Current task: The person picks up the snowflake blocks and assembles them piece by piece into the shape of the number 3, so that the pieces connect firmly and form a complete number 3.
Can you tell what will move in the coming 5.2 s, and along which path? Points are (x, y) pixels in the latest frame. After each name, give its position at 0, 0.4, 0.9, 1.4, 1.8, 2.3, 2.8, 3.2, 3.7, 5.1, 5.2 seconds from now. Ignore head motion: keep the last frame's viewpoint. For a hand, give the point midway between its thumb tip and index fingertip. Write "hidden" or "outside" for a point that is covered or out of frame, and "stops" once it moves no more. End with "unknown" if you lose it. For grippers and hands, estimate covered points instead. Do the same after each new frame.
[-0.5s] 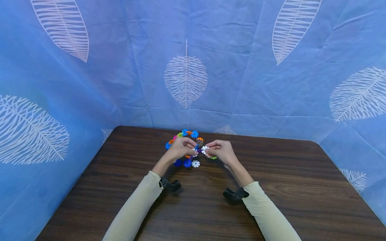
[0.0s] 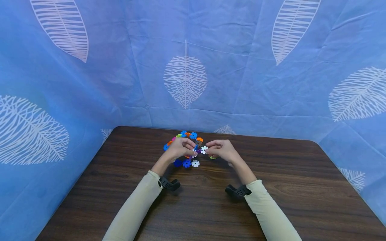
multicolored snowflake block chain: (195, 147) (195, 147) (194, 146) (194, 145) (193, 145) (193, 144) (192, 144) (191, 147) (190, 148) (188, 145) (188, 145)
lime green snowflake block: (212, 157) (212, 157) (212, 156) (211, 154) (209, 147) (209, 144) (206, 147) (206, 149) (208, 145) stops
left hand: (201, 151) (200, 150) (200, 150) (199, 149) (198, 147) (199, 143) (204, 145) stops
right hand: (211, 148) (216, 153) (216, 156) (216, 153) (214, 147) stops

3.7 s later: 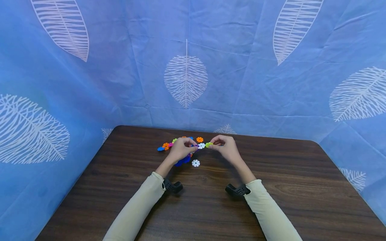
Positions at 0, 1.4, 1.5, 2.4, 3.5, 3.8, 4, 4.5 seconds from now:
multicolored snowflake block chain: (191, 147) (188, 144) (188, 144) (188, 145) (190, 160) (190, 162) (191, 164) (193, 166)
white snowflake block: (201, 146) (203, 144) (202, 144) (203, 145) (197, 151) (197, 153) stops
lime green snowflake block: (209, 145) (208, 145) (208, 145) (208, 145) (203, 149) (202, 151) (201, 151) (200, 153)
right hand: (214, 145) (213, 146) (213, 146) (212, 146) (208, 149) (206, 150) stops

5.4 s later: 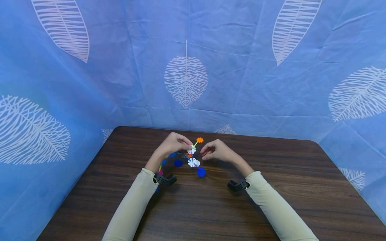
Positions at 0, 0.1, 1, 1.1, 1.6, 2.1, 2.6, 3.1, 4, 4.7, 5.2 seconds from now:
white snowflake block: (197, 163) (197, 163) (198, 163) (199, 161) (203, 152) (203, 143) (203, 141) (203, 142) (200, 144) (199, 146) (199, 146)
right hand: (206, 156) (205, 159) (201, 164) (202, 162) (207, 150) (208, 141) (209, 140) (208, 141) (206, 142) (204, 143) (204, 144)

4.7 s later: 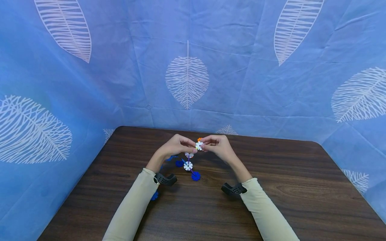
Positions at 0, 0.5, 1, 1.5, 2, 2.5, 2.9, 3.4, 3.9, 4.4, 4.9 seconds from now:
light blue snowflake block: (219, 149) (219, 149) (219, 149) (219, 149) (219, 149) (219, 149) (219, 149) (219, 148) (219, 151) (215, 151) (208, 144)
right hand: (205, 144) (205, 145) (204, 145) (204, 145) (205, 144) (214, 145) (221, 147) (223, 148) (223, 151) (219, 149) (212, 143)

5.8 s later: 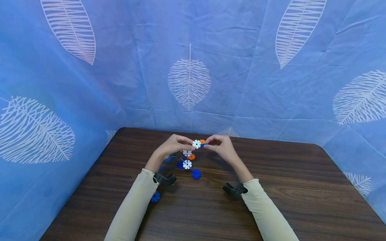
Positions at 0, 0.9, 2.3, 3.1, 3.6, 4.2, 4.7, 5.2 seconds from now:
white snowflake block: (197, 144) (194, 146) (195, 145) (192, 143) (190, 142) stops
light blue snowflake block: (203, 145) (201, 145) (201, 145) (198, 144) stops

